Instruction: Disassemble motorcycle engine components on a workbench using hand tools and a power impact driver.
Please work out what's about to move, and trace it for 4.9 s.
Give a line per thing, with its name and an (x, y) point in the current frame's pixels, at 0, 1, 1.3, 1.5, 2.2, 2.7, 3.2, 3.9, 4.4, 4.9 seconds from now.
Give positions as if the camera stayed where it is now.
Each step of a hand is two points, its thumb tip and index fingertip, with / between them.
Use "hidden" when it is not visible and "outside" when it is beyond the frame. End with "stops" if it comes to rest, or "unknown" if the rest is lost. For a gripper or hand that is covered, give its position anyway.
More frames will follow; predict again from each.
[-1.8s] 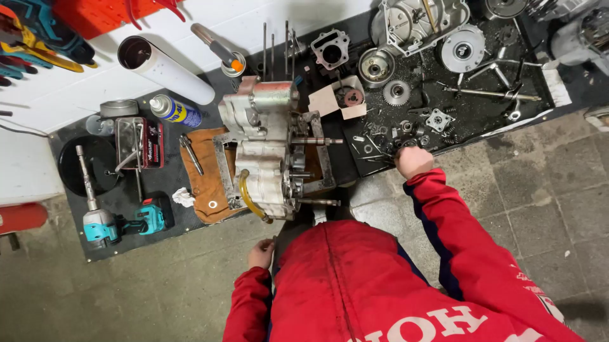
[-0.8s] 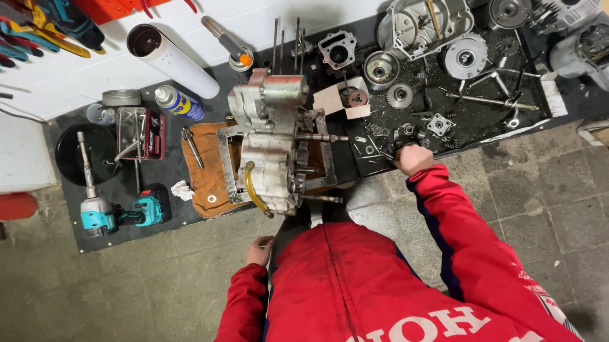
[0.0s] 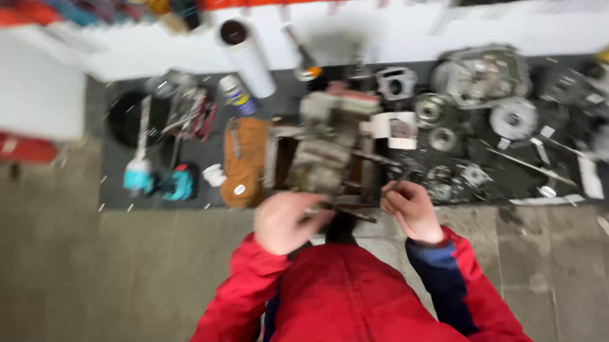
silver engine crankcase with yellow hose: (328, 143) (346, 151) (349, 154) (351, 154) (349, 152) (348, 157) (343, 157) (352, 163) stops
long steel bolt: (396, 183) (272, 166) hidden hidden hidden (295, 166) (329, 184) hidden hidden (290, 151)
left hand: (327, 212)/(322, 200) (263, 167)/(264, 167) (286, 172)/(285, 173) (289, 175)/(287, 177) (279, 161)/(282, 158) (287, 167)/(292, 167) (319, 182)/(323, 182) (313, 177)/(318, 178) (316, 174)/(323, 172) (284, 151)/(290, 151)
right hand: (391, 194)/(386, 192) (275, 175)/(289, 151) (279, 176)/(295, 154) (279, 175)/(297, 154) (277, 172)/(297, 151) (278, 170)/(307, 151) (276, 181)/(285, 155) (287, 177)/(293, 166) (291, 175)/(298, 164) (293, 173)/(305, 160)

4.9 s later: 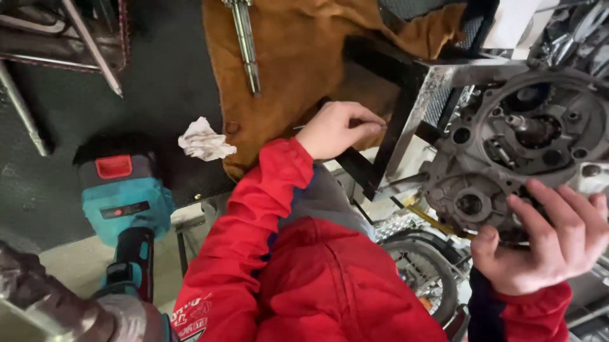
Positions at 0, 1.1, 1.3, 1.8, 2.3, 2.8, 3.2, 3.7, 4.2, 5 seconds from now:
silver engine crankcase with yellow hose: (533, 161) (525, 161) (520, 159) (519, 155) (563, 186) outside outside outside outside outside
teal cordless impact driver with socket extension: (124, 285) (124, 285) (124, 285) (124, 285) (124, 285) (145, 288) (133, 212) (330, 148) (327, 119) (360, 106)
left hand: (375, 129)/(379, 123) (398, 160)/(400, 151) (401, 163)/(400, 152) (414, 172)/(409, 158) (338, 159)/(333, 146) (186, 266)/(106, 269) (168, 196)/(163, 198) (311, 166)/(318, 158) (315, 144)/(323, 144) (340, 132)/(328, 138)
right hand: (490, 223)/(514, 197) (486, 224)/(509, 201) (484, 218)/(504, 201) (479, 215)/(501, 197) (491, 226)/(512, 209) (567, 257)/outside (601, 256)/outside (608, 276)/outside outside outside

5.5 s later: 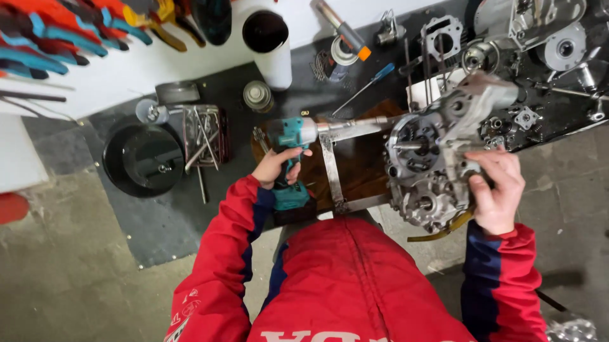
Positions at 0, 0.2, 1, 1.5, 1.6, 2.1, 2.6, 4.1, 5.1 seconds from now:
silver engine crankcase with yellow hose: (440, 152) (441, 157) (441, 160) (439, 157) (438, 160) (440, 160) (440, 159) (448, 158) (447, 164)
teal cordless impact driver with socket extension: (293, 134) (274, 158) (297, 222) (304, 224) (304, 225) (306, 215) (310, 245) (355, 231) (316, 211)
left hand: (299, 151)/(308, 155) (279, 174)/(289, 177) (303, 242)/(303, 232) (308, 245)/(305, 226) (311, 241)/(311, 221) (311, 238)/(308, 233) (314, 258)/(325, 238) (348, 243)/(361, 232) (326, 227)/(329, 212)
right hand: (469, 177)/(468, 158) (479, 182)/(478, 162) (478, 181)/(475, 161) (475, 177)/(473, 159) (473, 179)/(471, 159) (475, 179)/(471, 157) (474, 177)/(471, 155) (477, 176)/(475, 156) (481, 184)/(478, 160)

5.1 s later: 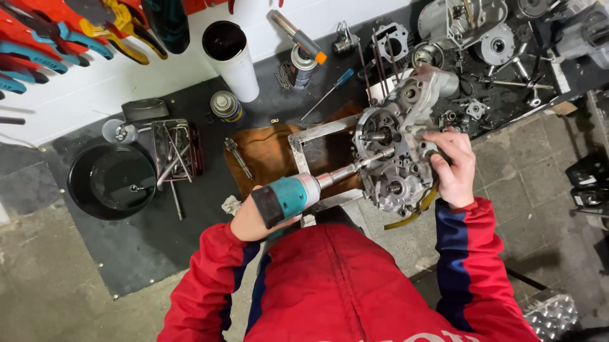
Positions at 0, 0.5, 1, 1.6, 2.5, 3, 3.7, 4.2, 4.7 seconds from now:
silver engine crankcase with yellow hose: (402, 144) (401, 145) (394, 135) (400, 137) (404, 138) (399, 137) (404, 137) (381, 136) (379, 138)
teal cordless impact driver with socket extension: (285, 198) (267, 177) (208, 198) (241, 193) (260, 148) (256, 129) (225, 191) (212, 204) (195, 218)
left hand: (300, 217)/(301, 202) (283, 197)/(282, 177) (235, 200)/(229, 193) (265, 206)/(262, 190) (279, 165)/(273, 158) (275, 153)/(269, 157) (252, 205)/(247, 188) (239, 201)/(235, 189) (220, 212)/(218, 203)
right hand: (433, 157)/(427, 137) (434, 158)/(428, 139) (402, 155)/(401, 137) (430, 153)/(422, 136) (441, 152)/(430, 133) (438, 151)/(428, 130) (448, 147)/(432, 130) (391, 156)/(386, 141) (378, 164)/(379, 147)

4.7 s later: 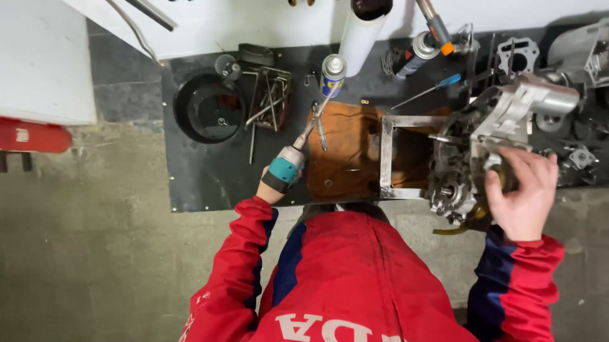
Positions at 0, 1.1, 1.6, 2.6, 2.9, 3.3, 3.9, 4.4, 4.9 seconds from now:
silver engine crankcase with yellow hose: (483, 152) (510, 154) stops
teal cordless impact driver with socket extension: (285, 169) (232, 212) (262, 211) stops
crumpled white rag: (293, 170) (293, 170) (293, 170) (516, 266) (536, 283) (556, 285) (573, 271) outside (581, 254)
left hand: (298, 174)/(299, 165) (242, 193)/(229, 190) (278, 203)/(264, 211) (523, 282)/(533, 276) (545, 293)/(545, 282) (557, 267)/(541, 276) (586, 276)/(575, 273) outside (596, 265)/(595, 257)
right hand: (491, 174)/(500, 158) (464, 308)/(461, 307) (436, 253)/(433, 250) (508, 290)/(499, 281) (545, 307)/(540, 297) (576, 302)/(591, 283) (601, 286)/(605, 281) outside (604, 273)/(606, 266)

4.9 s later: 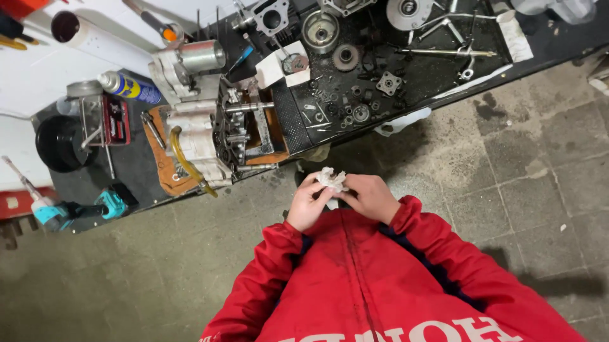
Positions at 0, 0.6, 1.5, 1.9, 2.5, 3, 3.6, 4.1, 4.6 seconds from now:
crumpled white rag: (332, 182) (245, 228) (146, 145) stops
small steel bolt: hidden hidden (243, 190) (177, 188) (181, 130) (171, 133) (156, 133) (158, 134) (169, 132)
left hand: (333, 189)/(335, 182) (238, 231)/(235, 232) (166, 205)/(164, 194) (154, 196)/(149, 186) (179, 138)/(180, 126) (171, 141)/(172, 133) (156, 136)/(154, 131) (159, 138)/(155, 134) (169, 138)/(170, 132)
right hand: (337, 195)/(341, 187) (342, 120)/(339, 115) (244, 195)/(245, 190) (200, 194)/(200, 185) (233, 206)/(233, 198) (225, 202)/(224, 195) (219, 197)/(218, 190) stops

